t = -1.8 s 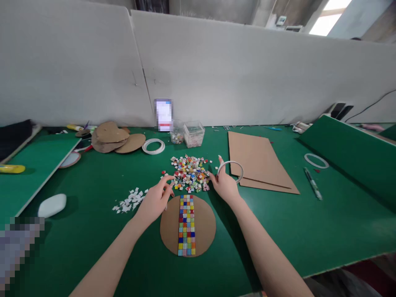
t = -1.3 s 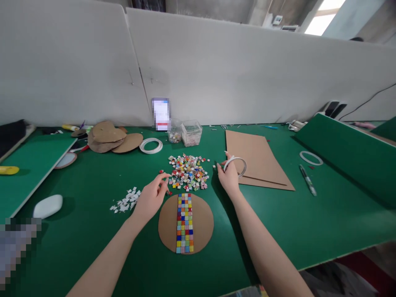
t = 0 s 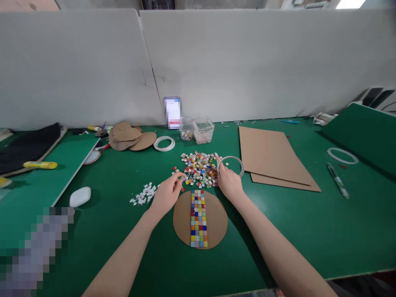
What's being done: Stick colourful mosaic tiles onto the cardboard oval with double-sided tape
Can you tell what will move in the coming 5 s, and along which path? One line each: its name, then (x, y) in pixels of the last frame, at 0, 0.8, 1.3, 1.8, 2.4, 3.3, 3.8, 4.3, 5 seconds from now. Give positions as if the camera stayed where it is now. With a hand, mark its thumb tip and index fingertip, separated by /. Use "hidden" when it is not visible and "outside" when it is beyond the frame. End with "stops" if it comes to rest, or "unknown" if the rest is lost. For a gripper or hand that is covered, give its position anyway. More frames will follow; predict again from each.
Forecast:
white double-sided tape roll: (231, 168) (231, 170) (231, 169) (229, 170) (238, 166) (233, 168) (228, 166) (206, 184) (203, 185)
left hand: (183, 180)/(186, 177) (183, 181)/(186, 178) (183, 181)/(186, 178) (183, 181)/(186, 178) (182, 181)/(186, 178) (183, 182)/(186, 178) (183, 182)/(187, 178) (197, 190)/(192, 194) (183, 177)/(183, 168)
right hand: (221, 173)/(218, 155) (219, 172)/(215, 159) (221, 174)/(218, 159) (220, 176)/(217, 168) (222, 164)/(222, 172) (223, 166)/(221, 172) (222, 164)/(220, 167) (200, 180)/(191, 180) (199, 181)/(195, 181)

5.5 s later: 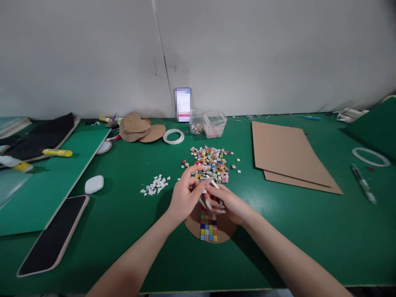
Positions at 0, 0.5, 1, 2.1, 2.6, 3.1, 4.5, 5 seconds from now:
white double-sided tape roll: (212, 194) (213, 183) (212, 183) (221, 182) (219, 184) (222, 183) (217, 183) (214, 184)
left hand: (209, 180)/(205, 171) (208, 182)/(207, 172) (209, 185)/(208, 174) (208, 188)/(214, 177) (205, 189)/(212, 177) (205, 188)/(212, 173) stops
right hand: (204, 185)/(210, 203) (206, 180)/(212, 194) (209, 179)/(214, 197) (212, 180)/(210, 191) (209, 186)/(207, 196) (211, 184)/(210, 195) (207, 186)/(207, 197) (208, 187)/(208, 196)

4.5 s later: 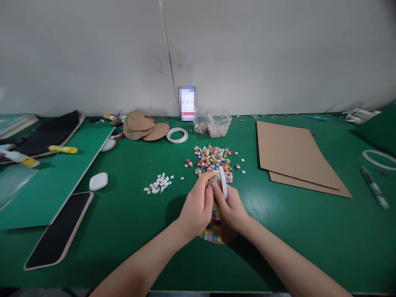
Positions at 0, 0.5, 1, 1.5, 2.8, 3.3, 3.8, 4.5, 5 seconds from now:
right hand: (212, 186)/(212, 197) (213, 187)/(213, 196) (213, 188)/(209, 194) (215, 184)/(209, 190) (207, 188)/(209, 198) (210, 187)/(213, 197) (214, 182)/(212, 189) (213, 182)/(209, 189) (211, 185)/(207, 191)

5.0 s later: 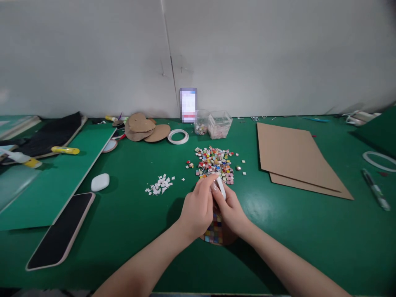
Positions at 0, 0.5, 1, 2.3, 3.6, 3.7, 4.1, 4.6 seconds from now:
white double-sided tape roll: (220, 187) (217, 185) (219, 185) (220, 185) (224, 181) (225, 181) (229, 179) (231, 176)
left hand: (210, 190)/(216, 175) (206, 185)/(213, 175) (206, 184)/(214, 176) (211, 187)/(216, 174) (167, 160)/(167, 158) (169, 162)/(168, 161) (161, 167)/(166, 162) (165, 171)/(166, 166)
right hand: (212, 187)/(208, 192) (212, 188)/(206, 192) (213, 187)/(206, 187) (214, 188)/(210, 193) (218, 181)/(219, 194) (219, 179)/(221, 194) (223, 175)/(224, 188) (226, 173)/(227, 187)

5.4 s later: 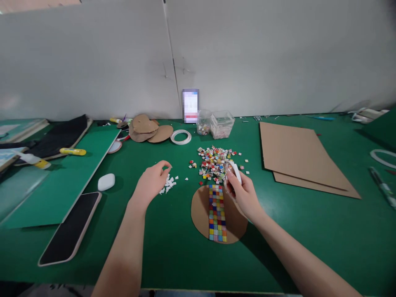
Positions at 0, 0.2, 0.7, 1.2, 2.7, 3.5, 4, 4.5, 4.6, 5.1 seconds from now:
left hand: (170, 169)/(172, 170) (170, 170)/(170, 168) (172, 171)/(170, 168) (172, 172)/(168, 182) (173, 160)/(165, 172) (171, 162)/(164, 175) (171, 159)/(167, 171) (171, 161)/(162, 177) (172, 165)/(162, 180) (172, 175)/(168, 181)

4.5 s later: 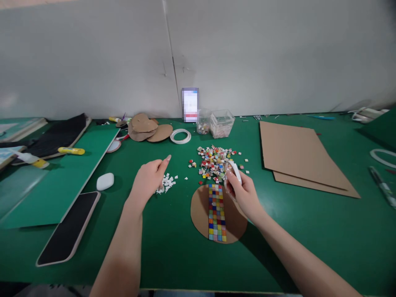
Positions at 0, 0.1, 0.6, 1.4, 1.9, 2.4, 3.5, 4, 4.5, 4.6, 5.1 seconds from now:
white double-sided tape roll: (233, 175) (233, 175) (233, 175) (233, 175) (233, 175) (223, 183) (214, 184) (212, 181) (208, 184) stops
left hand: (171, 160)/(161, 177) (171, 164)/(162, 180) (171, 175)/(167, 180) (170, 167)/(166, 181) (169, 166)/(166, 176) (218, 186)/(209, 192) (206, 180)/(217, 172) (203, 176)/(212, 168) (202, 167)/(204, 175) (201, 166)/(207, 177) (203, 171)/(209, 177)
right hand: (226, 171)/(227, 183) (227, 171)/(227, 184) (227, 171)/(227, 184) (227, 171)/(228, 186) (227, 172)/(227, 185) (215, 185)/(216, 193) (215, 186)/(210, 206) (220, 181)/(212, 184) (218, 184)/(211, 192) stops

